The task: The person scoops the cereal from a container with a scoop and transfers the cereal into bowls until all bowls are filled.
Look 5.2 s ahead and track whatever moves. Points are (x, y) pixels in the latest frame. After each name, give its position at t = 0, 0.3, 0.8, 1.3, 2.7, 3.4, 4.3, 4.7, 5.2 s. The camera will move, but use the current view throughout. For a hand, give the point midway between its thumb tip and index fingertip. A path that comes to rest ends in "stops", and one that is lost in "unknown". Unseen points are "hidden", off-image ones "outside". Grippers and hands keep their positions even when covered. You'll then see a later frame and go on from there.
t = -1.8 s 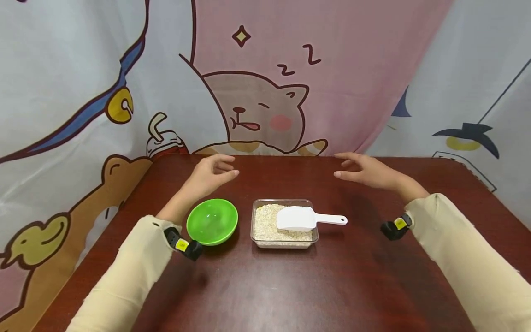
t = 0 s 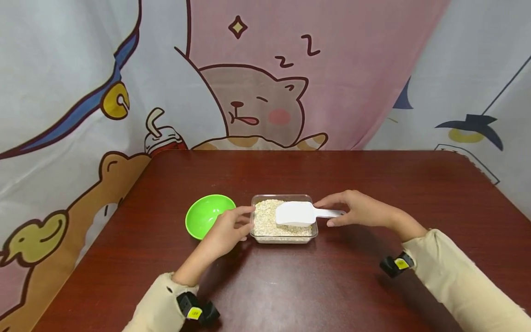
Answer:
white plastic scoop: (304, 214) (305, 213) (309, 201) (310, 200) (291, 211) (289, 212) (293, 202) (290, 198) (278, 196)
left hand: (260, 219) (260, 218) (260, 218) (260, 218) (261, 217) (260, 218) (258, 218) (251, 214) (229, 206)
right hand: (327, 216) (328, 212) (333, 193) (333, 191) (309, 210) (311, 211) (318, 203) (314, 200) (301, 197)

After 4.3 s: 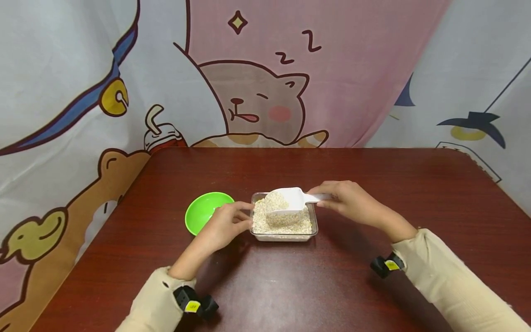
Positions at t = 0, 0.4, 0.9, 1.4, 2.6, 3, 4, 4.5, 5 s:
white plastic scoop: (294, 200) (290, 196) (278, 194) (263, 195) (239, 198) (231, 200) (220, 202) (221, 198) (226, 191)
left hand: (258, 216) (251, 213) (229, 204) (200, 200) (197, 215) stops
right hand: (318, 201) (314, 198) (301, 195) (287, 196) (262, 195) (254, 196) (239, 192) (238, 188) (245, 180)

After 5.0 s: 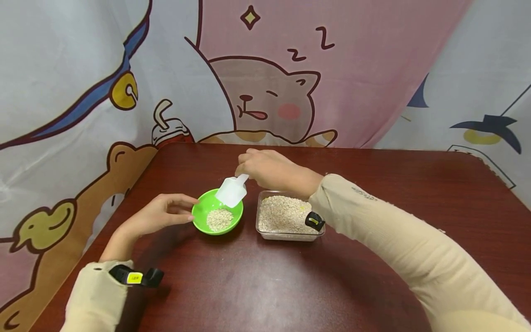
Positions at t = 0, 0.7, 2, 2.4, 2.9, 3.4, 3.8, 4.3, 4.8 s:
white plastic scoop: (235, 189) (251, 185) (306, 195) (313, 193) (317, 193) (312, 198) (307, 203) (299, 206) (297, 207)
left hand: (202, 212) (212, 205) (263, 213) (267, 213) stops
right hand: (254, 178) (271, 176) (328, 188) (334, 185) (337, 184) (333, 194) (325, 200) (316, 205) (315, 207)

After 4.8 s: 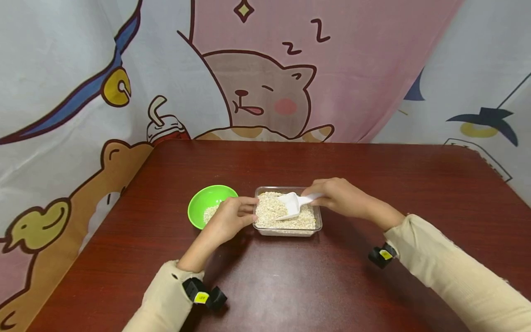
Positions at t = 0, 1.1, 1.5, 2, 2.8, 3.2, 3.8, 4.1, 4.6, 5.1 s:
white plastic scoop: (294, 203) (297, 197) (298, 192) (290, 188) (267, 187) (254, 186) (246, 187) (244, 188) stops
left hand: (264, 210) (264, 210) (260, 210) (243, 203) (197, 199) (196, 204) (201, 207) stops
right hand: (311, 203) (322, 196) (324, 193) (315, 188) (291, 186) (277, 184) (267, 183) (265, 183) (263, 180) (261, 177)

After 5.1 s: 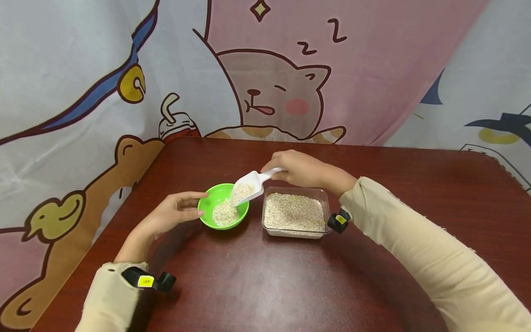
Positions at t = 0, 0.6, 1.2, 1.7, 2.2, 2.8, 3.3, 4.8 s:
white plastic scoop: (253, 184) (249, 185) (237, 188) (233, 196) (241, 189) (259, 184) (289, 181) (323, 191)
left hand: (211, 205) (212, 205) (211, 205) (211, 205) (209, 204) (207, 198) (245, 204) (274, 215)
right hand: (273, 177) (266, 177) (252, 181) (248, 186) (260, 184) (277, 175) (308, 174) (339, 183)

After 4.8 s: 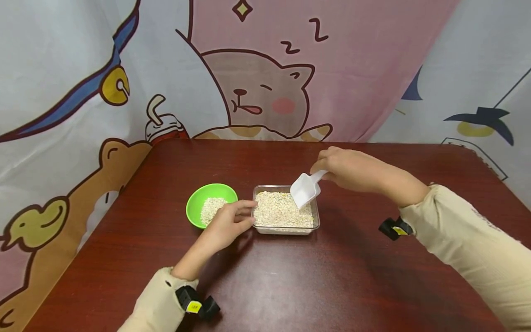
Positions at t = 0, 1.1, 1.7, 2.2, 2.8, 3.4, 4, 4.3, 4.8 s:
white plastic scoop: (309, 187) (290, 197) (291, 200) (284, 204) (285, 203) (291, 198) (294, 191) (289, 187) (275, 184)
right hand: (324, 179) (307, 190) (309, 196) (300, 200) (302, 199) (312, 195) (316, 187) (311, 184) (297, 181)

